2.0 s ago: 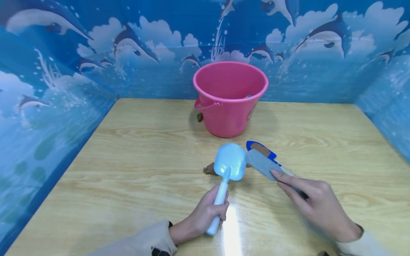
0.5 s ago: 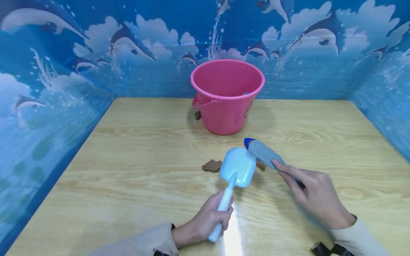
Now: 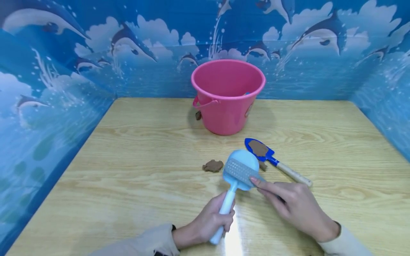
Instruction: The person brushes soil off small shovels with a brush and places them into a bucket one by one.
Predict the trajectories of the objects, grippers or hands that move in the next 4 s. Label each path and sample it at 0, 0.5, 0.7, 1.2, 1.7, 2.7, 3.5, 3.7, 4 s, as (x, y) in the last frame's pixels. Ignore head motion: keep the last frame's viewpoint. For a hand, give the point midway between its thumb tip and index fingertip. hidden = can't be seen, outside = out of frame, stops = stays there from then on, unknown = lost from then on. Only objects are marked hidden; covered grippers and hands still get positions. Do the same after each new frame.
gray-blue brush: (256, 181) (254, 189) (257, 183) (262, 176) (258, 185) (271, 168) (258, 188) (263, 176) (261, 182)
right hand: (258, 187) (257, 193) (259, 189) (263, 187) (260, 190) (270, 179) (261, 192) (265, 183) (263, 187)

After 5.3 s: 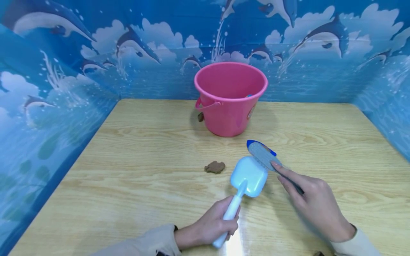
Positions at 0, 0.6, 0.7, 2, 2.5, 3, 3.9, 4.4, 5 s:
gray-blue brush: (275, 166) (259, 181) (266, 173) (270, 169) (252, 190) (271, 169) (271, 173) (256, 190) (255, 191)
right hand: (276, 173) (263, 189) (269, 181) (271, 177) (254, 196) (274, 176) (276, 182) (265, 196) (262, 196)

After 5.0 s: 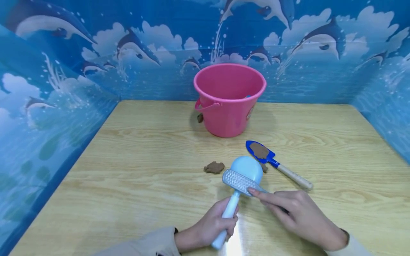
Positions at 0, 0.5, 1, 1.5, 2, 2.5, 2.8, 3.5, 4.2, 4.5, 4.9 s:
light blue plastic shovel: (238, 192) (235, 189) (237, 188) (232, 170) (218, 132) (215, 66) (217, 78) (230, 99) hidden hidden hidden
gray-blue brush: (254, 191) (280, 166) (257, 188) (276, 171) (282, 178) (273, 188) (269, 190) (268, 191) (267, 195) (264, 198) (261, 202)
left hand: (235, 224) (233, 220) (234, 220) (228, 198) (220, 159) (208, 80) (213, 83) (225, 94) (229, 94) (275, 118) (286, 177)
right hand: (261, 195) (281, 176) (261, 195) (283, 184) (286, 188) (276, 195) (272, 197) (270, 198) (269, 201) (267, 205) (264, 208)

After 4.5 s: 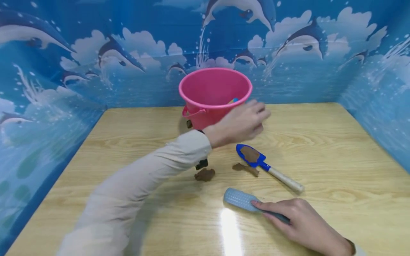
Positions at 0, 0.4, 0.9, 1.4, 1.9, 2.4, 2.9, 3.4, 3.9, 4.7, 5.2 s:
dark blue shovel with wooden handle: (267, 168) (266, 166) (261, 163) (254, 151) (214, 188) (215, 209) stops
gray-blue brush: (256, 205) (253, 209) (252, 209) (251, 209) (258, 199) (245, 190) (243, 194) (250, 181) (240, 200) (244, 194) (244, 192)
flat brown soil clump: (250, 154) (248, 150) (248, 148) (262, 142) (227, 168) (227, 186) (230, 178) (226, 186) (227, 178) (230, 176) (232, 177)
left hand: (263, 122) (277, 180) (274, 174) (252, 156) (219, 204) (220, 226) (220, 227) (218, 228) stops
right hand: (258, 211) (256, 215) (255, 215) (254, 215) (264, 207) (248, 197) (250, 198) (256, 189) (247, 210) (250, 205) (250, 202)

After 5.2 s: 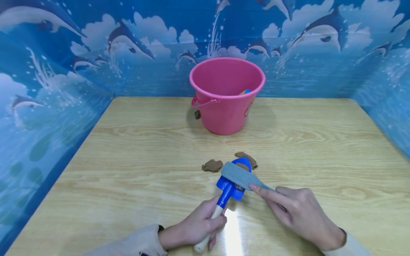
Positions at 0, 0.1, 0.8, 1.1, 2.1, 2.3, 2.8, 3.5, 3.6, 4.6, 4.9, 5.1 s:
gray-blue brush: (254, 184) (258, 177) (258, 181) (266, 172) (262, 175) (263, 174) (260, 178) (251, 195) (250, 194) (266, 172) (269, 168) (270, 168)
flat brown soil clump: (242, 169) (238, 179) (239, 181) (238, 173) (243, 181) (242, 179) (238, 184) (235, 175) (238, 176) (247, 171) (248, 167) (249, 166)
right hand: (260, 194) (263, 188) (263, 192) (270, 186) (266, 186) (269, 189) (266, 192) (256, 207) (257, 202) (270, 182) (272, 179) (274, 177)

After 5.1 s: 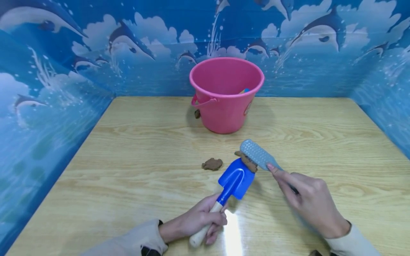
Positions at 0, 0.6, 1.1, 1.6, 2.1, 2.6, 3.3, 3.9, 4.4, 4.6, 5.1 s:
dark blue shovel with wooden handle: (223, 198) (221, 195) (220, 194) (221, 195) (221, 195) (222, 195) (223, 197) (221, 188) (225, 196) stops
gray-blue brush: (270, 165) (268, 169) (263, 172) (245, 190) (268, 166) (246, 189) (242, 194) (282, 157) (251, 185) (266, 170) (246, 189)
flat brown soil clump: (249, 163) (273, 158) stops
left hand: (224, 219) (223, 215) (223, 214) (223, 214) (224, 215) (225, 216) (227, 216) (221, 194) (228, 207) (226, 207) (233, 204)
right hand: (273, 175) (273, 184) (266, 181) (252, 198) (270, 174) (252, 196) (251, 198) (283, 166) (257, 192) (269, 177) (253, 195)

